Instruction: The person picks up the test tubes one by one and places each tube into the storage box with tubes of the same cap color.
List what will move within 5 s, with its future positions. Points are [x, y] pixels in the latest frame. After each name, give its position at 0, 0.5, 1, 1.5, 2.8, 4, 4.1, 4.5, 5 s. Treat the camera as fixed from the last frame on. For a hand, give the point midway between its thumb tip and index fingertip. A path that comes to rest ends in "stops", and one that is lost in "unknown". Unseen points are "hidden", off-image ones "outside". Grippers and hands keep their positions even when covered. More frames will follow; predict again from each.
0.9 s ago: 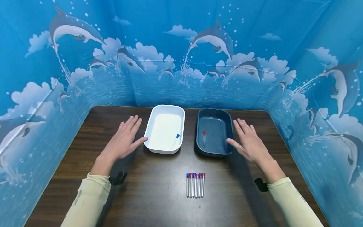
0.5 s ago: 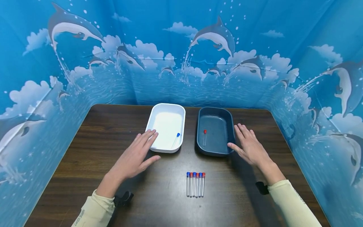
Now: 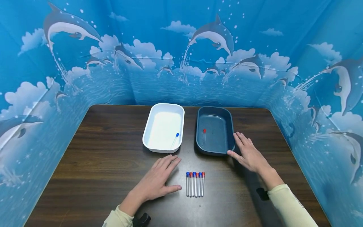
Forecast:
red-capped test tube: [191, 185] [191, 185] [191, 185] [191, 185] [191, 183] [192, 170] [193, 168] [194, 160] [198, 151]
left hand: [177, 172] [186, 180] unknown

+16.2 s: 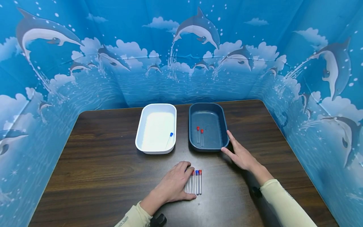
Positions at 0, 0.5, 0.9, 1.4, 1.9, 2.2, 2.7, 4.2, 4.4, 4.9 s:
red-capped test tube: [193, 182] [193, 173] [195, 156] [198, 142] [202, 138] stops
left hand: [192, 182] [191, 172] [193, 156] [196, 142] [200, 138] [202, 135] [202, 135] [202, 139] stops

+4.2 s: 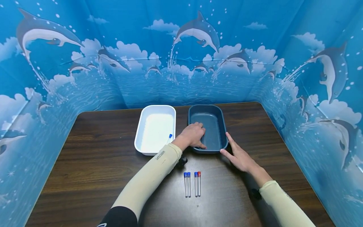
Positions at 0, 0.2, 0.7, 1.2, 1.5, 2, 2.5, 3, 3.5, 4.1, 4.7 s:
left hand: [201, 140] [201, 140] [201, 140] [201, 141] [201, 141] [203, 140] [207, 138] [209, 141] [215, 151] [211, 173] [200, 183]

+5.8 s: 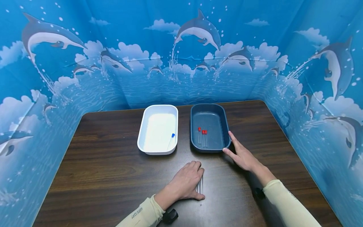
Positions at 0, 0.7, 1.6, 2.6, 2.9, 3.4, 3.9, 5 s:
red-capped test tube: [202, 183] [202, 180] [199, 153] [204, 135] [205, 134] [208, 135] [208, 137] [206, 138]
left hand: [199, 184] [200, 180] [197, 153] [203, 135] [204, 135] [206, 136] [207, 140] [205, 139]

